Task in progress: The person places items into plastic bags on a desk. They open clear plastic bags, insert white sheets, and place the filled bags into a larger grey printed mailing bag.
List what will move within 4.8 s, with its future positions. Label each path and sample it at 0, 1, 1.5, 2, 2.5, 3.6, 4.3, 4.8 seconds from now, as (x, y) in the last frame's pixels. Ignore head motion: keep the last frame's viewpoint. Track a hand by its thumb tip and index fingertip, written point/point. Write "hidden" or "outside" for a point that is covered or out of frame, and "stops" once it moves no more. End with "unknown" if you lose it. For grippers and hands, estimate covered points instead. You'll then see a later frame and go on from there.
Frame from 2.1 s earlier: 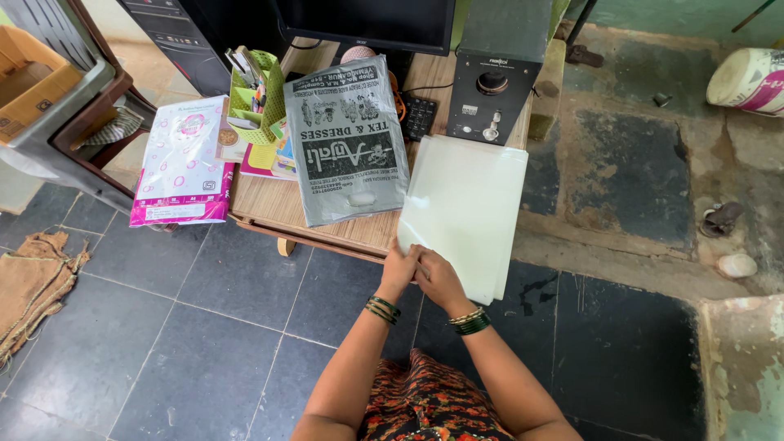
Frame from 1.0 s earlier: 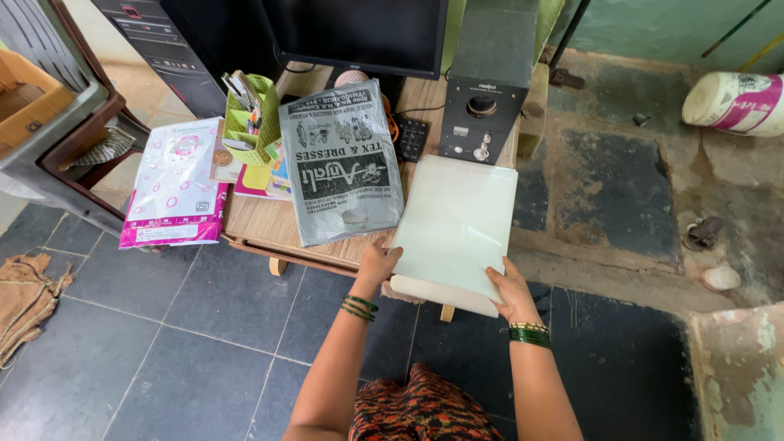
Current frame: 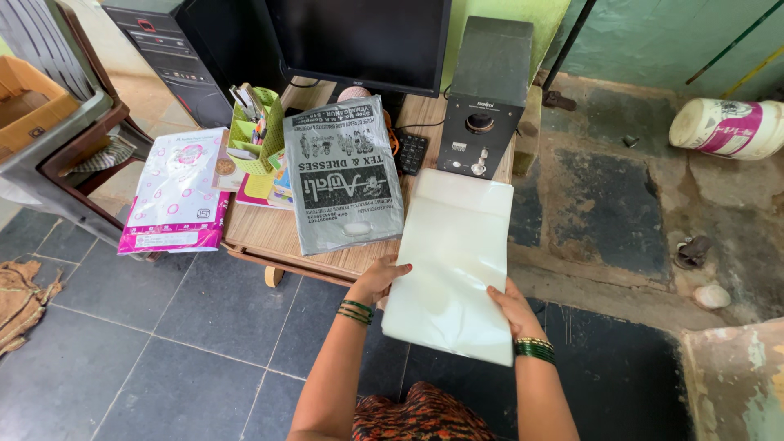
glossy white sheet: (451, 263) (446, 216) (444, 229) (444, 229) (439, 234) (401, 221) (366, 226) (367, 232)
left hand: (411, 268)/(405, 259) (400, 222)/(397, 207) (397, 229)/(395, 217) (397, 242)/(393, 227) (389, 249)/(386, 236) (367, 256)/(358, 236) (373, 265)/(367, 259) (381, 272)/(374, 259)
right hand: (488, 287)/(486, 274) (486, 228)/(486, 219) (479, 235)/(482, 229) (470, 242)/(472, 241) (467, 246)/(467, 243) (427, 244)/(446, 216) (366, 256)/(377, 245) (369, 248)/(372, 256)

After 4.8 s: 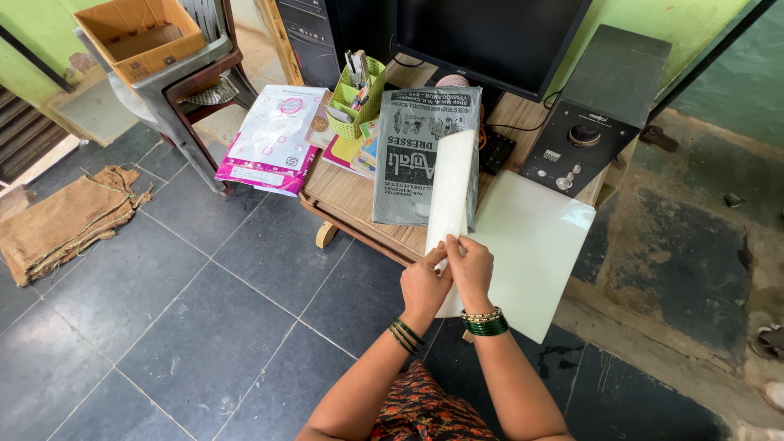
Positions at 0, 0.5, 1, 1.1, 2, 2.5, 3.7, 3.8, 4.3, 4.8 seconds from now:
glossy white sheet: (450, 220) (460, 224) (447, 224) (442, 222) (436, 238) (445, 273) (429, 252) (427, 249) (426, 247) (422, 257)
left hand: (453, 261)/(448, 247) (452, 261)/(454, 242) (411, 228)/(412, 212) (407, 227)/(410, 211) (401, 217)/(405, 219) (401, 197)/(415, 188) (409, 200)/(414, 180) (410, 201)/(414, 181) (409, 207)/(413, 179) (389, 216)/(398, 192)
right hand: (449, 235)/(447, 244) (465, 230)/(467, 243) (453, 231)/(457, 236) (448, 231)/(453, 232) (443, 245)/(450, 243) (449, 280)/(455, 277) (438, 285)/(437, 284) (435, 281)/(434, 281) (433, 272)/(436, 275) (446, 265)/(449, 257)

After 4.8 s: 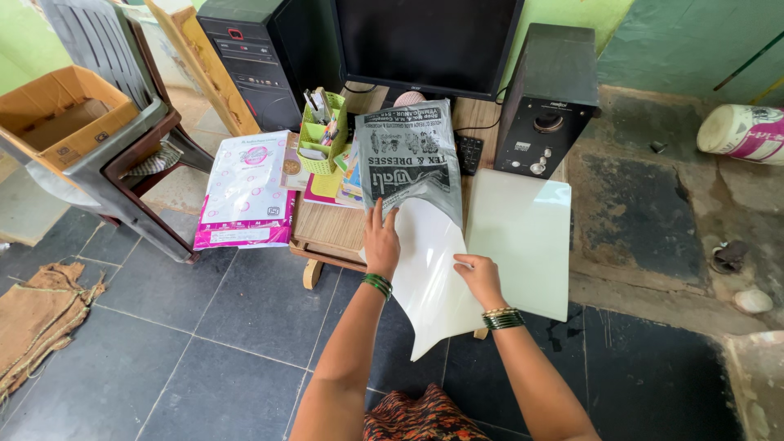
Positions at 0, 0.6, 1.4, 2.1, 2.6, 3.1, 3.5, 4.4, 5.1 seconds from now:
glossy white sheet: (429, 263) (428, 283) (431, 282) (427, 275) (426, 271) (427, 269) (424, 261) (405, 239) (404, 232)
left hand: (388, 231)/(392, 207) (393, 300)/(382, 288) (382, 281)/(375, 264) (384, 287)/(375, 268) (377, 267)/(370, 255) (377, 225)/(371, 213) (370, 221)/(371, 210) (369, 259)/(370, 246) (367, 255)/(367, 240)
right hand: (455, 265)/(455, 257) (470, 270)/(467, 263) (478, 299)/(473, 289) (470, 300)/(465, 287) (466, 300)/(462, 286) (465, 298)/(461, 284) (459, 289)/(456, 275) (426, 255)/(447, 232) (409, 290)/(405, 270)

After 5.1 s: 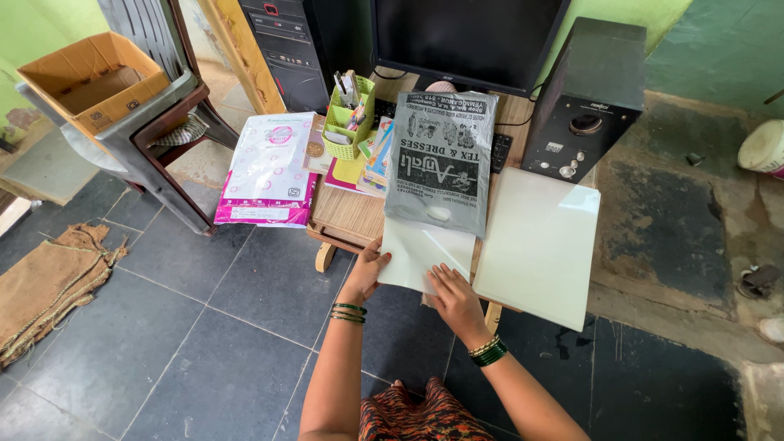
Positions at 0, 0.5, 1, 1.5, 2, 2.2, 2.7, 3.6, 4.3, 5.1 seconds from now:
glossy white sheet: (430, 233) (430, 234) (430, 230) (433, 230) (434, 232) (436, 232) (435, 227) (440, 228) (452, 235) (451, 215)
left hand: (390, 254)/(391, 237) (394, 249)/(378, 226) (395, 253)/(389, 223) (389, 219)/(374, 200) (396, 211)/(393, 202) (401, 209)/(402, 202) (401, 211)/(401, 207) (431, 228)/(432, 221) (440, 218)/(441, 218) (439, 220)/(442, 218)
right hand: (432, 293)/(429, 273) (438, 266)/(432, 248) (448, 279)/(442, 250) (445, 260)/(436, 245) (448, 269)/(440, 252) (450, 267)/(443, 250) (451, 247)/(443, 233) (453, 243)/(448, 238) (461, 269)/(460, 264) (466, 224)/(464, 221)

